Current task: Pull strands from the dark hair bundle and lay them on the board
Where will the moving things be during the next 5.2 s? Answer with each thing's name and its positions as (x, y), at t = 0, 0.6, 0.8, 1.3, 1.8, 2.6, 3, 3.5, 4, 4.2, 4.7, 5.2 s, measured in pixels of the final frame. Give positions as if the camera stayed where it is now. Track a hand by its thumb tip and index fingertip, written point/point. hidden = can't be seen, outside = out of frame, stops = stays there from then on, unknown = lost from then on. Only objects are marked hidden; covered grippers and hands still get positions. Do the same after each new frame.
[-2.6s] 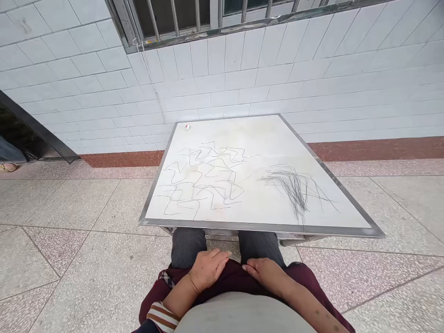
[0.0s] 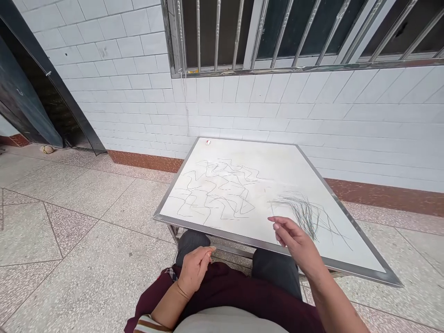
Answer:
thin dark wire strand: (275, 224) (238, 254) (236, 254) (237, 242) (239, 244) (241, 245) (241, 241) (235, 241) (223, 247) (220, 249) (220, 247) (216, 248)
left hand: (208, 254)/(216, 249) (208, 237)/(215, 230) (207, 238)/(212, 231) (205, 236)/(214, 231) (219, 246)/(221, 235) (218, 245)/(220, 232) (214, 234)/(217, 225) (230, 238)/(234, 231) (220, 233)/(219, 226) (219, 234)/(216, 225) (217, 235)/(215, 226) (216, 236)/(213, 225)
right hand: (275, 226)/(269, 220) (244, 266)/(238, 267) (241, 262)/(234, 260) (236, 242)/(231, 240) (238, 242)/(231, 240) (238, 241)/(232, 240) (240, 236)/(234, 236) (233, 239)/(233, 230) (224, 252)/(224, 253) (222, 257)/(222, 254) (224, 255)/(221, 255) (222, 259)/(218, 256)

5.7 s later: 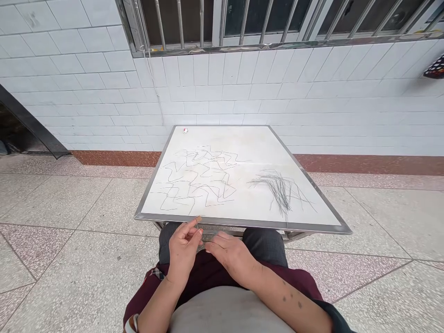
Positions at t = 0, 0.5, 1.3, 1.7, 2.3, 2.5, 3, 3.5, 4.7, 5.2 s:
thin dark wire strand: (202, 240) (209, 240) (208, 239) (210, 239) (215, 234) (216, 234) (213, 238) (208, 239) (208, 224) (209, 216)
left hand: (202, 229)/(200, 218) (208, 232)/(207, 221) (206, 226)/(202, 217) (206, 227)/(203, 216) (213, 227)/(206, 214) (214, 227)/(207, 214) (213, 232)/(208, 217) (211, 234)/(206, 219) (202, 222)/(197, 207) (207, 211)/(200, 199)
right hand: (211, 251)/(207, 252) (216, 246)/(216, 251) (218, 248)/(211, 246) (224, 236)/(217, 239) (226, 226)/(222, 232) (226, 226)/(222, 233) (225, 233)/(221, 238) (215, 244)/(213, 238) (226, 233)/(223, 229) (224, 232)/(222, 228)

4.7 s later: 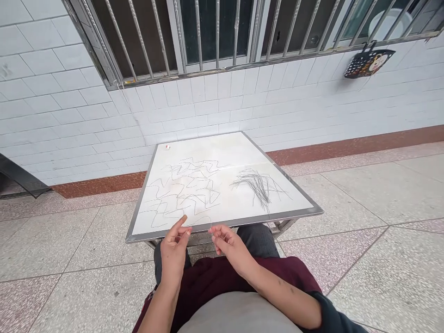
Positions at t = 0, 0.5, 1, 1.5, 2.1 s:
thin dark wire strand: (196, 232) (195, 224) (193, 224) (191, 214) (191, 211)
left hand: (190, 230)/(184, 218) (193, 220)/(186, 210) (187, 222)/(187, 209) (183, 218)/(189, 206) (184, 218)/(190, 205)

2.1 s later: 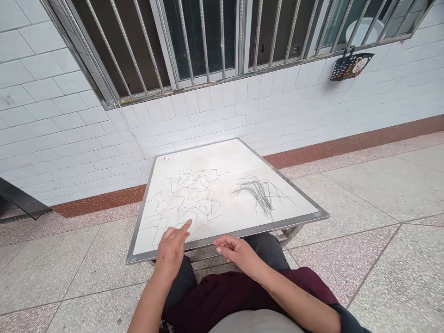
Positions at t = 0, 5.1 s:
right hand: (218, 249)/(215, 245) (263, 187)/(260, 189)

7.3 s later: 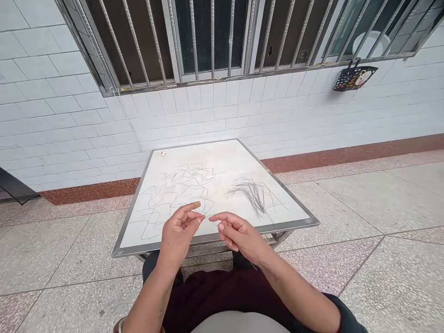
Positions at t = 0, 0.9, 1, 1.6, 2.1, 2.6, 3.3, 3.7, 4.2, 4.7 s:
thin dark wire strand: (210, 219) (200, 237) (201, 238) (193, 245) (194, 248) (195, 249) (197, 253) (199, 252) stops
left hand: (203, 218)/(199, 205) (196, 236)/(190, 225) (195, 236)/(189, 225) (181, 233)/(174, 224) (185, 237)/(180, 228) (186, 238)/(182, 229) (197, 246)/(194, 235) (199, 247)/(195, 235) stops
right hand: (219, 225)/(211, 221) (207, 239)/(204, 239) (205, 239)/(203, 240) (201, 253)/(198, 249) (201, 255)/(197, 254) (200, 255)/(199, 256) (202, 261)/(197, 267) (204, 256)/(200, 259) (206, 260)/(201, 265) (206, 259)/(203, 257)

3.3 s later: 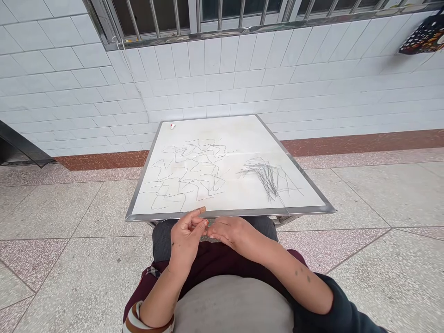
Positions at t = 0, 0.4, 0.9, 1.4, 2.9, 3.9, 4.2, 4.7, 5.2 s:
thin dark wire strand: (207, 227) (210, 226) (211, 223) (210, 223) (210, 227) (197, 225) (194, 216) (192, 188) (196, 186)
left hand: (208, 221)/(205, 210) (210, 222)/(206, 210) (211, 223)/(209, 212) (212, 222)/(209, 211) (210, 223)/(204, 208) (194, 219)/(188, 207) (192, 212)/(188, 202) (192, 188)/(189, 181) (174, 214)/(175, 209)
right hand: (213, 235)/(207, 240) (215, 231)/(210, 233) (217, 234)/(211, 238) (218, 234)/(214, 231) (221, 216)/(218, 220) (209, 223)/(204, 225) (205, 213)/(204, 216) (196, 183)/(198, 186) (199, 179)/(201, 180)

